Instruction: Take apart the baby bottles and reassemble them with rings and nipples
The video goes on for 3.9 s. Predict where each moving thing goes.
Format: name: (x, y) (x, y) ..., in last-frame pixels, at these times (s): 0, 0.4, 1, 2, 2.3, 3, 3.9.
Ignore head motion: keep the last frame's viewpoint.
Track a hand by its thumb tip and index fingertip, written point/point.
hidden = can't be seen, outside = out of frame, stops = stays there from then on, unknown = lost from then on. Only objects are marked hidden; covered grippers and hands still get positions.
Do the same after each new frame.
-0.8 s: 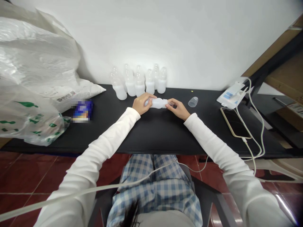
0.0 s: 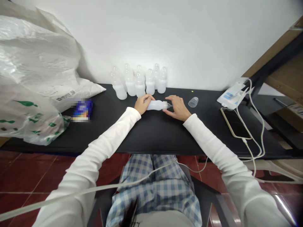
frosted baby bottle body: (154, 105) (155, 104) (159, 97) (184, 88) stops
translucent screw ring: (165, 105) (166, 104) (180, 92) (198, 85) (195, 87) (166, 100) (157, 102)
clear silicone nipple: (169, 106) (171, 105) (183, 94) (200, 90) (197, 90) (170, 102) (168, 103)
left hand: (151, 97)/(154, 101) (151, 97)/(154, 100) (160, 100)/(158, 95) (186, 93)/(181, 89) (186, 94)/(181, 89) (166, 96)/(169, 94) (158, 94)/(158, 103)
right hand: (163, 109)/(165, 100) (165, 108)/(164, 101) (178, 95)/(182, 86) (193, 88)/(199, 86) (191, 88)/(197, 86) (167, 104)/(168, 100) (170, 106)/(167, 103)

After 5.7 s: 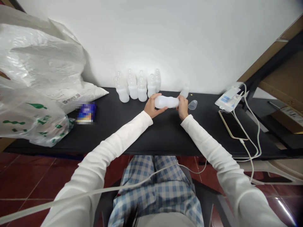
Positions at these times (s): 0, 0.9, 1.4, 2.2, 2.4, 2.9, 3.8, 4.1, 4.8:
frosted baby bottle body: (166, 102) (155, 97) (156, 99) (165, 89) (170, 88) (178, 90) stops
clear dome bottle cap: hidden (171, 99) (173, 101) (204, 93) (205, 94) (204, 94) (177, 103) (175, 104) (167, 106)
translucent screw ring: (177, 102) (165, 99) (167, 101) (201, 91) (202, 92) (201, 93) (172, 103) (168, 103) (161, 104)
right hand: (180, 92)/(176, 100) (172, 102)/(165, 100) (168, 103)/(168, 97) (198, 90)/(202, 86) (200, 90)/(202, 88) (199, 91)/(200, 90) (176, 97)/(177, 103) (168, 100)/(175, 105) (167, 110)/(164, 112)

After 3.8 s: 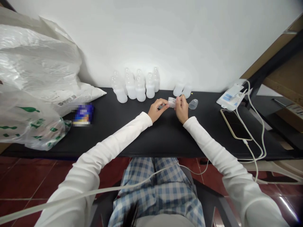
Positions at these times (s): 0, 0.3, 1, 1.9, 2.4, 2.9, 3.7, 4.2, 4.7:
clear dome bottle cap: (177, 103) (174, 104) (166, 106) (193, 99) stops
translucent screw ring: (171, 102) (167, 103) (160, 104) (154, 98) (160, 99) (166, 102) (156, 99) (153, 105) (150, 106)
clear silicone nipple: hidden hidden hidden (158, 96) (165, 100) (171, 104) (172, 102) (180, 105) (180, 105)
left hand: (171, 104)/(168, 106) (166, 99)/(161, 107) (163, 94)/(155, 103) (152, 90)/(152, 98) (159, 95)/(157, 101) (168, 106)/(165, 98) (160, 96)/(155, 98) (156, 108)/(153, 104) (129, 86)/(113, 81)
right hand: (176, 96)/(177, 103) (168, 100)/(175, 105) (166, 110)/(164, 112) (189, 98)/(194, 94) (178, 99)/(179, 94) (168, 107)/(169, 100) (173, 103)/(170, 102) (180, 104)/(180, 102) (184, 97)/(183, 96)

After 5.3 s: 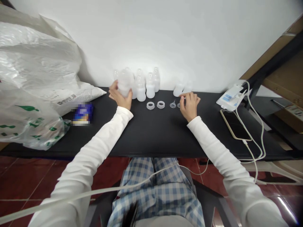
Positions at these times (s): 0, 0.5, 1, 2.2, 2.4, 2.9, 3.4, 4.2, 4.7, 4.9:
frosted baby bottle body: (124, 86) (159, 104) (162, 106) (142, 101) (143, 101) (143, 100) (156, 107) (155, 105) (158, 106) (156, 108)
clear dome bottle cap: (125, 74) (176, 104) (179, 104) (186, 96) (198, 93) (197, 96) stops
translucent screw ring: (125, 79) (170, 104) (173, 105) (152, 97) (153, 96) (153, 96) (167, 107) (165, 105) (168, 105) (167, 106)
clear silicone nipple: hidden hidden hidden (158, 95) (158, 94) (159, 93) (171, 107) stops
left hand: (131, 91)/(121, 82) (157, 105)/(164, 101) (162, 112)/(162, 100) (139, 94)/(142, 99) (139, 94)/(143, 98) (139, 94)/(143, 97) (157, 113)/(158, 101) (154, 108)/(155, 99) (156, 108)/(157, 100) (154, 103)/(157, 103)
right hand: (182, 97)/(179, 97) (173, 104)/(170, 100) (176, 97)/(175, 104) (182, 98)/(183, 96) (192, 91)/(197, 87) (192, 94)/(197, 91) (165, 113)/(164, 101) (165, 112)/(164, 99) (171, 107)/(166, 105) (171, 108)/(165, 109)

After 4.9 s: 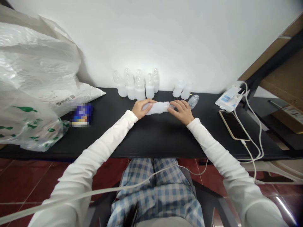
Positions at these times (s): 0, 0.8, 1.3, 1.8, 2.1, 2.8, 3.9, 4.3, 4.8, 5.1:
frosted baby bottle body: (155, 108) (164, 93) (175, 93) stops
translucent screw ring: (167, 107) (190, 94) (192, 95) (177, 99) (170, 104) (165, 105) (146, 99) (156, 110) (158, 110) (159, 112)
clear silicone nipple: (171, 107) (193, 98) (194, 99) (181, 100) (175, 105) (168, 105) (175, 105) (178, 110) stops
left hand: (153, 104)/(156, 104) (164, 97)/(162, 90) (176, 99)/(172, 90) (172, 98)/(173, 99) (169, 106)/(168, 107) (166, 102)/(162, 107) (146, 93)/(142, 100) (154, 105)/(153, 111) (154, 106)/(154, 107) (159, 106)/(161, 101)
right hand: (170, 109)/(165, 109) (186, 97)/(192, 93) (187, 96)/(194, 92) (175, 103)/(179, 98) (171, 107)/(173, 102) (168, 106)/(167, 106) (176, 106)/(175, 104) (175, 108)/(177, 106) (178, 104)/(177, 108) (177, 105)/(175, 111)

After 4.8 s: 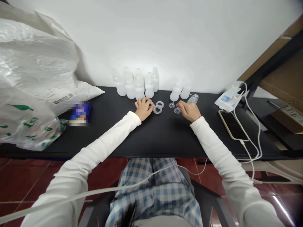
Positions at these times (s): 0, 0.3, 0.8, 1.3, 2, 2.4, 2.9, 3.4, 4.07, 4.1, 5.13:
frosted baby bottle body: (121, 88) (121, 88) (121, 88) (119, 86) (113, 83) (157, 104) (161, 106) (151, 105) (152, 105) (152, 105) (143, 95)
translucent screw ring: (158, 109) (158, 111) (151, 108) (148, 113) stops
bottle top with ring, nipple and cap: (116, 76) (116, 76) (116, 76) (116, 75) (109, 67) (175, 104) (176, 107) (168, 107) (169, 108) (169, 109) (177, 106)
left hand: (154, 105)/(153, 106) (158, 105)/(161, 101) (153, 110)/(155, 106) (125, 91)/(115, 81) (121, 89)/(109, 83) (152, 107)/(156, 103) (157, 113)/(158, 100) (145, 99)/(149, 101) (141, 94)/(149, 101) (142, 95)/(149, 101) (128, 86)/(138, 91)
right hand: (178, 104)/(177, 108) (176, 105)/(175, 111) (178, 105)/(175, 112) (180, 105)/(175, 112) (179, 104)/(174, 109) (181, 102)/(173, 99) (179, 102)/(177, 111) (169, 110)/(166, 106) (167, 113)/(165, 111) (167, 114)/(165, 110) (175, 109)/(172, 111)

